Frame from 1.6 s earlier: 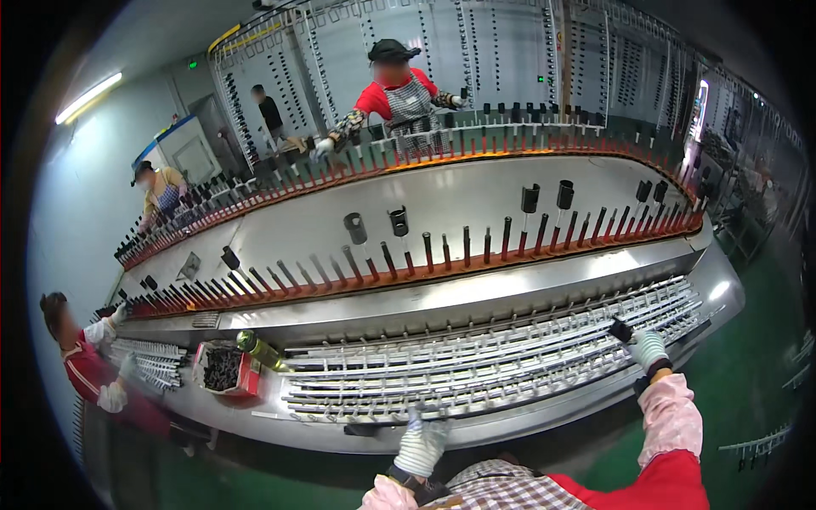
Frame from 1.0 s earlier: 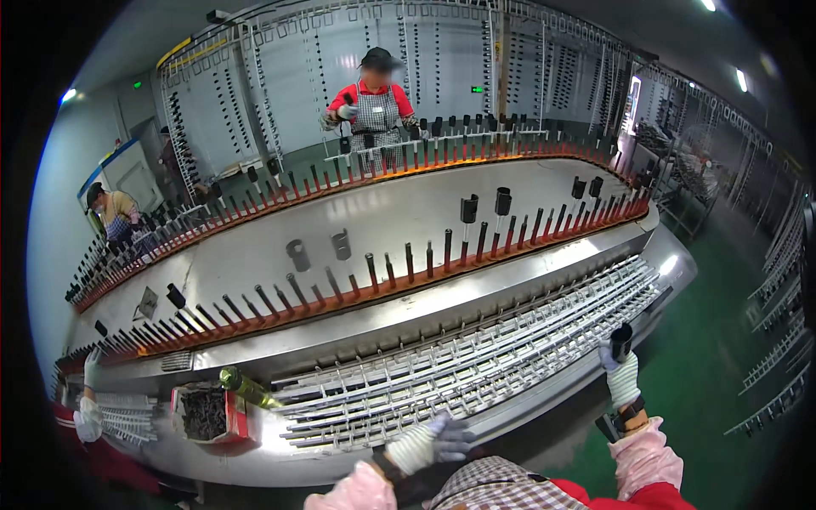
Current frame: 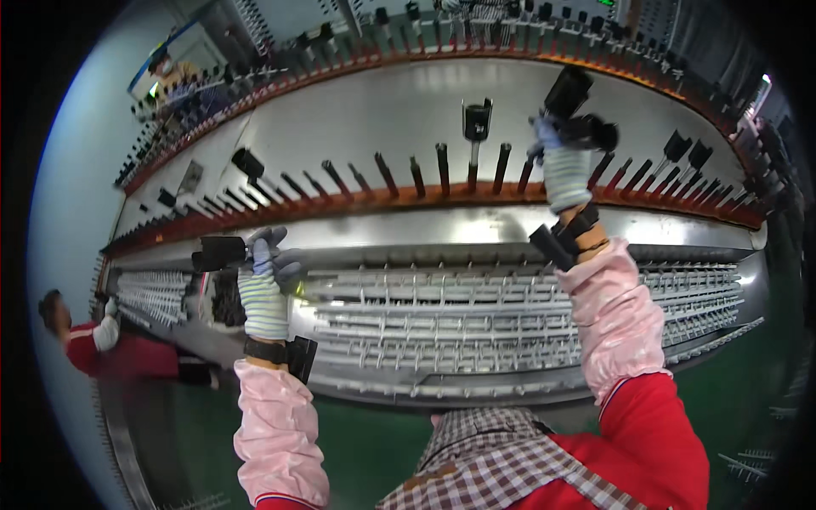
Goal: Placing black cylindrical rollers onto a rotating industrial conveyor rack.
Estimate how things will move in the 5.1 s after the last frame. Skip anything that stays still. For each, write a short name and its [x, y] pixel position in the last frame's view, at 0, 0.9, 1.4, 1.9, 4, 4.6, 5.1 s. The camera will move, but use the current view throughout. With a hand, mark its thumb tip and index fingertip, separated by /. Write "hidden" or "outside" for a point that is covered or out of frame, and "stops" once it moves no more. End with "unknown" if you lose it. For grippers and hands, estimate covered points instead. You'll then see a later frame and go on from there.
black cylindrical roller: [594, 133] [418, 400] [474, 358] [460, 378] stops
black cylindrical roller: [219, 252] [340, 374] [351, 357] [348, 378] stops
black cylindrical roller: [567, 92] [410, 356] [403, 380] stops
black cylindrical roller: [677, 145] [677, 145] [677, 145] [677, 145] [492, 374] [500, 345] [499, 355]
black cylindrical roller: hidden [773, 222] [773, 222] [773, 222] [634, 443] [620, 432] [646, 432]
black cylindrical roller: hidden hidden hidden [773, 202] [594, 386] [590, 366] [587, 372]
left hand: [267, 238]/[274, 230] [371, 370]/[373, 365] [376, 379]/[375, 368] [401, 239]/[407, 230] [539, 380]/[534, 368] [534, 377]/[529, 371] [531, 379]/[524, 375]
right hand: [544, 125]/[541, 129] [425, 374]/[421, 364] [462, 373]/[468, 359] [572, 303]/[568, 286] [592, 385]/[587, 370] [582, 382]/[579, 374] [607, 388]/[611, 368]

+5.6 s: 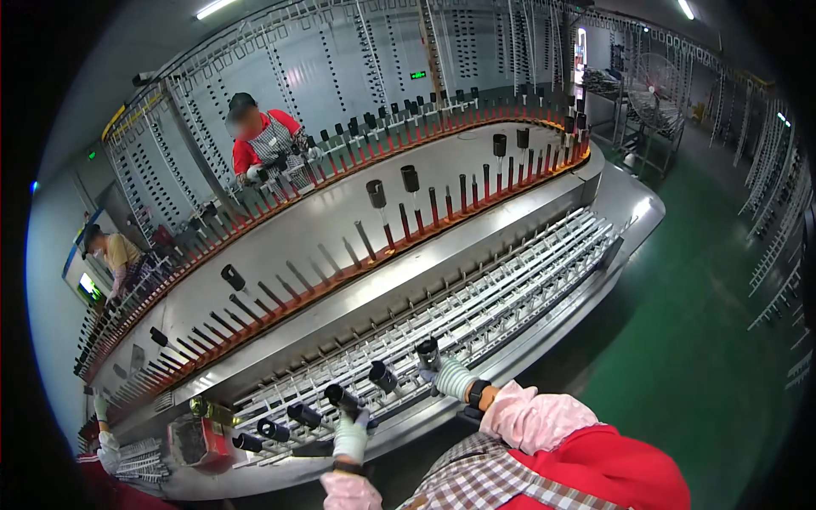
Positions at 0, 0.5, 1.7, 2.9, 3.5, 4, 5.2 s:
black cylindrical roller: [340, 398] hidden [375, 393] hidden hidden hidden hidden
black cylindrical roller: [427, 351] [448, 363] [448, 363] [448, 363] [448, 363] [448, 363] hidden
black cylindrical roller: [376, 193] [376, 193] [494, 327] hidden hidden [498, 322] [498, 322]
black cylindrical roller: [500, 144] [500, 144] [551, 262] hidden [531, 298] stops
black cylindrical roller: hidden hidden [544, 138] [544, 138] [537, 142] [549, 298] hidden
black cylindrical roller: hidden hidden hidden [567, 133] [549, 130] [593, 260] [559, 281]
black cylindrical roller: hidden hidden hidden hidden hidden [566, 139] [477, 175]
left hand: [365, 412]/[360, 406] [403, 234]/[398, 234] [496, 342]/[488, 338] [474, 193]/[463, 197] [511, 168]/[502, 171] [547, 303]/[540, 303] [486, 193]/[476, 195]
right hand: [421, 372]/[423, 371] [478, 341]/[462, 330] [522, 304]/[515, 300] [562, 227]/[552, 219] [541, 143]/[536, 143] [580, 277]/[571, 270] [586, 207]/[577, 199]

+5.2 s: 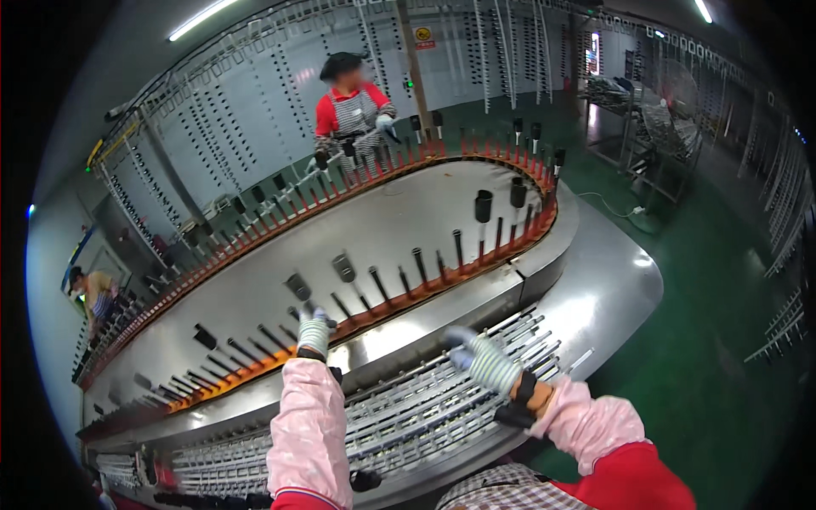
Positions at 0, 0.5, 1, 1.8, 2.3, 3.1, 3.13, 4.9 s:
black cylindrical roller: [298, 286] [256, 296] [343, 316] [410, 461] [404, 441] [414, 435] [414, 434] hidden
black cylindrical roller: [483, 205] [440, 222] [552, 211] [491, 456] [504, 383] [502, 415] [502, 415] hidden
black cylindrical roller: hidden [565, 173] [546, 185] [464, 430] [459, 420] [459, 420] [459, 420] hidden
black cylindrical roller: hidden hidden hidden hidden [549, 174] [495, 187] [494, 182] hidden
long white pegged rack: [370, 472] [370, 472] [370, 472] [370, 472] [370, 472] [379, 460] [379, 462] [609, 423]
left hand: [320, 305]/[315, 303] [275, 310]/[275, 304] [316, 372]/[305, 366] [424, 453]/[423, 447] [430, 442]/[425, 444] [433, 447]/[427, 447] [432, 446]/[427, 446] [297, 361]/[323, 354]
right hand: [453, 357]/[448, 335] [432, 247]/[432, 243] [551, 210]/[546, 206] [477, 423]/[466, 427] [493, 406]/[495, 404] [483, 214]/[485, 209] [483, 211]/[484, 207] [586, 413]/[602, 400]

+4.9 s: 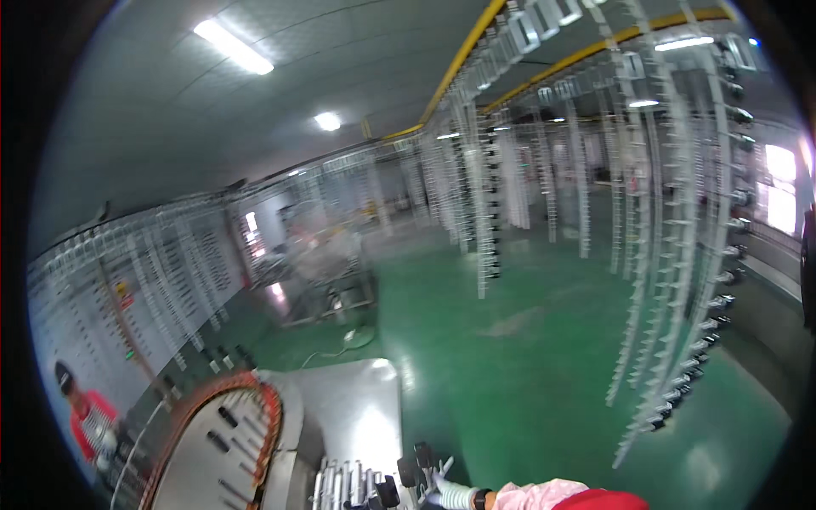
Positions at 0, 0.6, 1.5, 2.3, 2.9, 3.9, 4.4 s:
long white pegged rack: [402, 497] [329, 250] [551, 169] [582, 166] [582, 166] hidden hidden
long white pegged rack: [637, 274] [637, 274] [614, 150] [582, 213] [479, 419] hidden hidden
left hand: outside [419, 447]/[424, 446] [556, 187]/[555, 193] [553, 215]/[554, 209] [417, 303]/[425, 294] unknown
right hand: [425, 498]/[423, 483] [625, 354]/[633, 337] [611, 322]/[624, 302] [573, 273]/[575, 270] [501, 439]/[498, 435] unknown

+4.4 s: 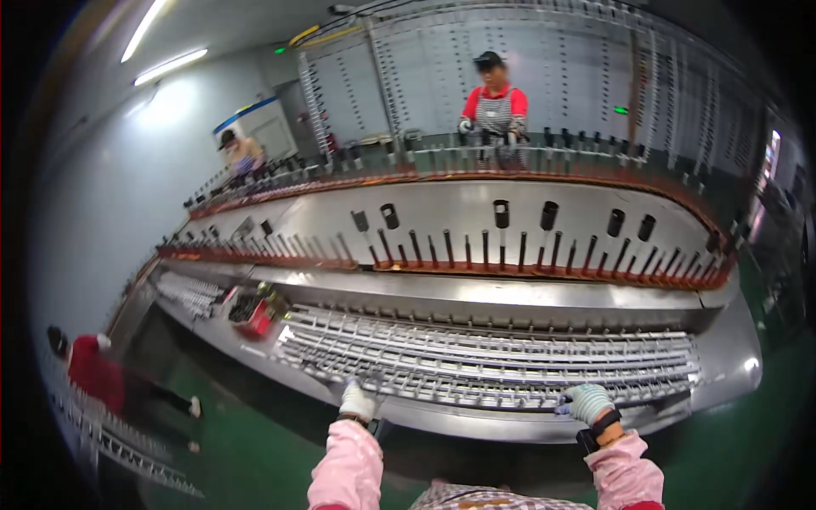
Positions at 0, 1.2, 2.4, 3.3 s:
long white pegged rack: [453, 405] [458, 445] stops
black cylindrical roller: hidden [330, 224] [239, 274] [298, 343]
black cylindrical roller: hidden [462, 220] [458, 215] [334, 377]
black cylindrical roller: hidden [520, 216] [444, 190] [322, 359]
left hand: [356, 373]/[368, 370] [325, 247]/[329, 249] [259, 277]/[266, 277] [311, 356]/[312, 358]
right hand: [559, 412]/[566, 402] [449, 255]/[465, 242] [426, 210]/[425, 215] [338, 359]/[339, 353]

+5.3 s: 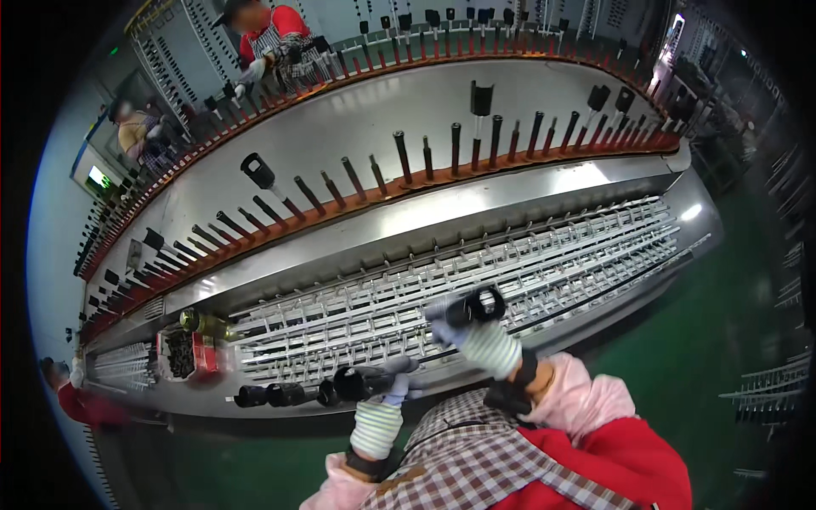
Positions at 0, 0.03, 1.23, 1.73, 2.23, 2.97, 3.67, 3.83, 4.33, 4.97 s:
black cylindrical roller: [357, 381] [358, 384] [383, 362] [385, 363] [388, 364] [395, 342] [398, 346] [393, 351] hidden hidden
black cylindrical roller: [479, 305] [479, 325] [469, 337] [469, 337] [469, 337] [469, 337] [469, 337] [469, 337] [469, 337] hidden
black cylindrical roller: [598, 97] [598, 97] [515, 103] [621, 136] [622, 192] [566, 321] [554, 301] [563, 306] stops
black cylindrical roller: hidden hidden [678, 95] [678, 95] [610, 155] [509, 321] [509, 321] [509, 321] [509, 321] hidden
black cylindrical roller: hidden hidden hidden hidden hidden [641, 115] [641, 115] [641, 115] [584, 106] [644, 121]
black cylindrical roller: hidden hidden hidden hidden hidden hidden hidden [690, 124] [690, 124] [639, 106]
left hand: [400, 373]/[402, 360] [401, 375]/[402, 363] [406, 369]/[403, 362] [415, 359]/[408, 363] [411, 364]/[400, 358] [411, 349]/[407, 348] [423, 345]/[417, 347] [414, 350]/[408, 354] [425, 360]/[416, 363] [410, 380]/[403, 375]
right hand: [436, 320]/[431, 310] [439, 339]/[433, 331] [496, 146]/[505, 127] [607, 128]/[608, 126] [568, 184]/[557, 178] [522, 326]/[519, 318] [542, 314]/[539, 305] [550, 322]/[543, 318] [544, 139]/[549, 130] [607, 126]/[607, 125]

